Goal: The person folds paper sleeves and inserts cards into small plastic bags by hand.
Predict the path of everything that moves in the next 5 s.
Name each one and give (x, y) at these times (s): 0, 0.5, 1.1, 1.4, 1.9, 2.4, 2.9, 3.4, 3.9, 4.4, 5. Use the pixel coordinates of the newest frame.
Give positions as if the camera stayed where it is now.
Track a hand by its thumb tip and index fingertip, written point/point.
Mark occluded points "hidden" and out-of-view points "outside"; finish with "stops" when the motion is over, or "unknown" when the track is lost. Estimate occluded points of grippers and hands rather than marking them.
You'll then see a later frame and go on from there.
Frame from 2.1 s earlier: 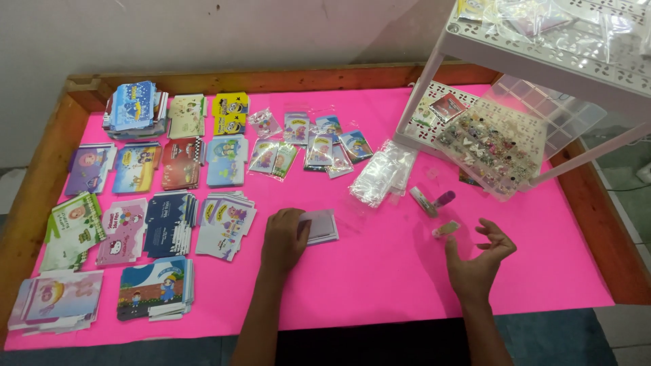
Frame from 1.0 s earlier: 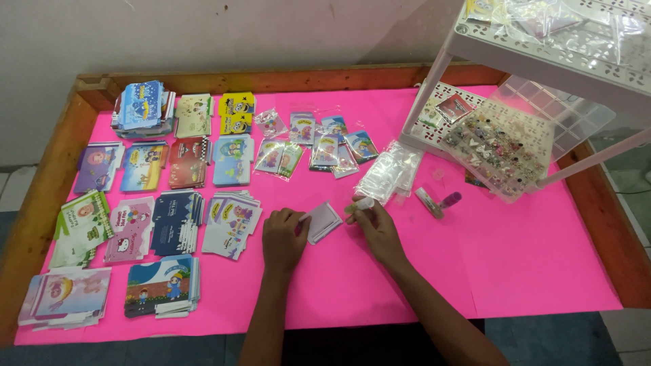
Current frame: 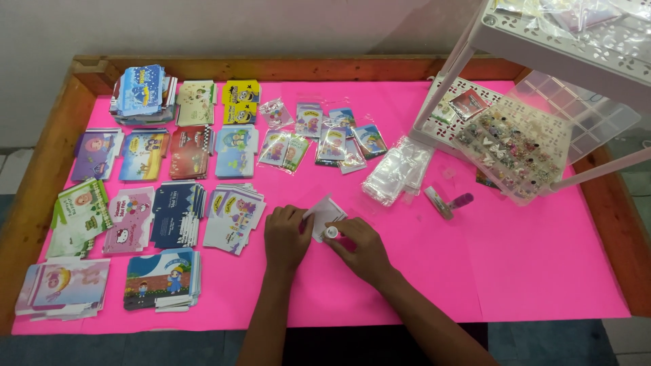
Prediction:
glue stick with white end: (332, 231) (341, 221) (358, 220) (352, 220) (352, 222) (373, 210) (429, 216) (468, 239) stops
lavender cartoon paper sleeve: (324, 219) (324, 219) (325, 228) (323, 228) (323, 227) (324, 229) (325, 230) (326, 234) (325, 233) stops
left hand: (310, 216)/(307, 216) (311, 215)/(307, 215) (313, 217)/(312, 216) (313, 217)/(312, 217) (314, 217)/(311, 216) (315, 219)/(315, 215) (310, 232)/(319, 218) (325, 230)/(320, 231) (326, 239)/(321, 234) (323, 243)/(326, 225) (314, 242)/(310, 227)
right hand: (325, 239)/(328, 226) (335, 227)/(340, 215) (352, 226)/(354, 218) (347, 225)/(349, 217) (346, 230)/(349, 219) (372, 213)/(374, 203) (416, 225)/(431, 210) (459, 242)/(475, 232) (471, 261)/(494, 247) (331, 235)/(325, 219) (334, 241)/(325, 223)

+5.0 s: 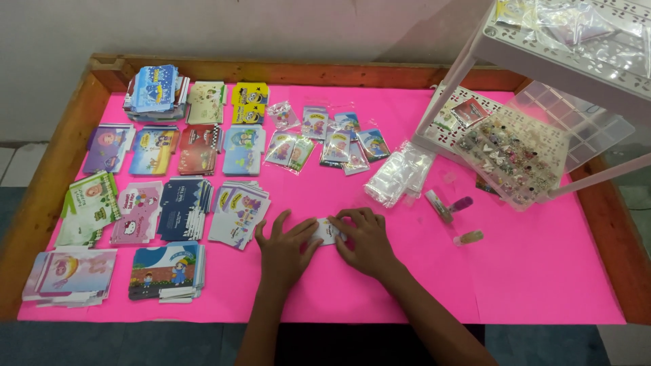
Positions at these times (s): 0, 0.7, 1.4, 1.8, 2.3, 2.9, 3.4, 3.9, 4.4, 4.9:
lavender cartoon paper sleeve: (324, 232) (327, 232) (329, 230) (328, 231) (328, 234) (328, 232) (325, 236) (315, 215) (325, 225) (323, 222)
left hand: (319, 240)/(315, 225) (315, 240)/(310, 225) (328, 242)/(327, 226) (328, 243)/(327, 225) (328, 242)/(326, 226) (327, 241)/(321, 240) (325, 242)/(320, 239) (320, 218)/(321, 226) (323, 230)/(321, 238) (325, 225)/(322, 237)
right hand: (337, 240)/(330, 222) (349, 243)/(338, 223) (337, 238)/(336, 216) (341, 233)/(340, 217) (343, 226)/(341, 213) (352, 216)/(349, 207) (337, 230)/(336, 224) (323, 231)/(326, 229) (335, 218)/(335, 217) (333, 219)/(332, 218)

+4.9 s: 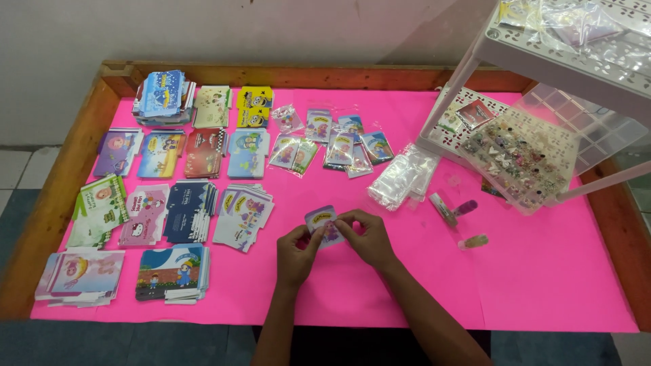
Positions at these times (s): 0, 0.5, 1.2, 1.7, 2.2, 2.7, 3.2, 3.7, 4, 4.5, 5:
lavender cartoon paper sleeve: (324, 226) (316, 224) (327, 241) (323, 228) (331, 237) (329, 247) (330, 249) (330, 253) (346, 226) (322, 207) (323, 208)
small clear plastic bag: hidden (366, 213) (349, 213) (337, 210) (317, 213) (317, 225) (318, 230) (315, 230) (315, 230) (323, 242) (325, 246)
left hand: (326, 229)/(323, 241) (319, 223)/(317, 240) (329, 242)/(330, 235) (324, 233)/(324, 236) (302, 226)/(318, 223) (295, 225)/(308, 213) (313, 231)/(321, 229) (315, 231)/(321, 231) (312, 227)/(315, 228) (322, 234)/(321, 230) (323, 234)/(323, 229)
right hand: (335, 222)/(334, 221) (371, 216)/(376, 208) (355, 210)/(350, 217) (348, 218)/(349, 213) (336, 234)/(336, 231) (337, 244)/(336, 240) (338, 246)/(336, 242) (338, 249)/(336, 245) (352, 225)/(353, 228) (333, 208)/(332, 211) (330, 208)/(330, 210)

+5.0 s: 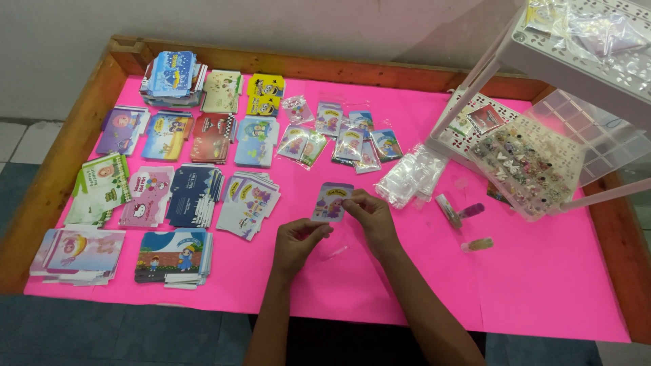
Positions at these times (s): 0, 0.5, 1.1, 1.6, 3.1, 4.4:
lavender cartoon paper sleeve: (332, 202) (334, 208) (333, 219) (324, 242) (342, 141) (342, 136)
small clear plastic bag: (331, 241) (330, 242) (330, 243) (324, 237) (342, 139) (342, 134)
left hand: (330, 229)/(329, 224) (328, 227)/(330, 225) (330, 225)/(332, 224) (326, 224)/(328, 222) (330, 225)/(333, 224) (221, 194)/(212, 183)
right hand: (339, 203)/(339, 205) (344, 209)/(348, 210) (342, 204)/(341, 189) (326, 230)/(328, 221) (348, 138)/(351, 135) (333, 252)/(329, 251)

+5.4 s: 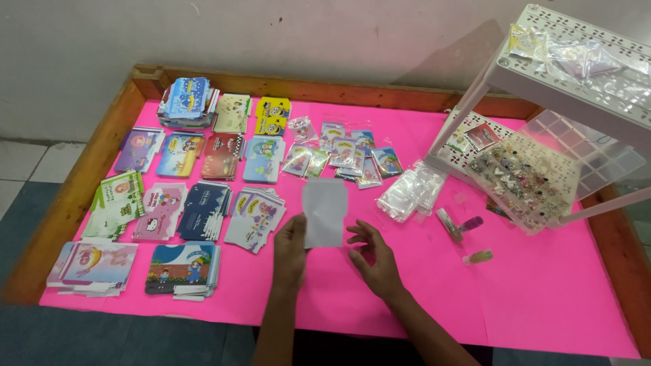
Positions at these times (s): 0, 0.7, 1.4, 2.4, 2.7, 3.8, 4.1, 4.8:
navy paper sleeve with white back: (324, 212) (346, 223) (342, 216) (339, 220) stops
left hand: (301, 216)/(315, 220) (323, 228)/(320, 223) (340, 245)/(336, 242) (336, 244)/(336, 241) (342, 245)/(337, 240) (329, 249)/(334, 240) (324, 247)/(333, 239) (330, 250)/(334, 236)
right hand: (350, 250)/(356, 222) (361, 237)/(366, 214) (349, 243)/(350, 242) (349, 245)/(350, 241) (348, 245)/(349, 241) (355, 246)/(352, 240) stops

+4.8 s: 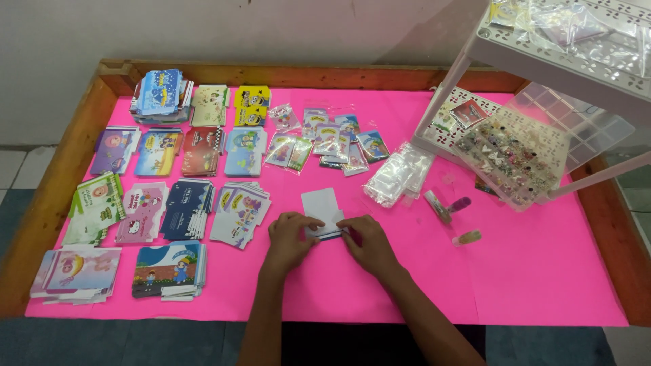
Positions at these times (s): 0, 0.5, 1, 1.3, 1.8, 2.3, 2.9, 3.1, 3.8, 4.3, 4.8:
navy paper sleeve with white back: (322, 212) (320, 213) (331, 222) stops
left hand: (318, 241)/(322, 226) (326, 239)/(328, 238) (310, 249)/(313, 235) (320, 245)/(318, 243) (319, 247)/(316, 245) (322, 239)/(320, 240) stops
right hand: (345, 235)/(338, 226) (349, 238)/(337, 219) (332, 242)/(329, 242) (330, 242)/(328, 241) (330, 243)/(331, 240) (333, 237)/(333, 235) (336, 236)/(333, 232) stops

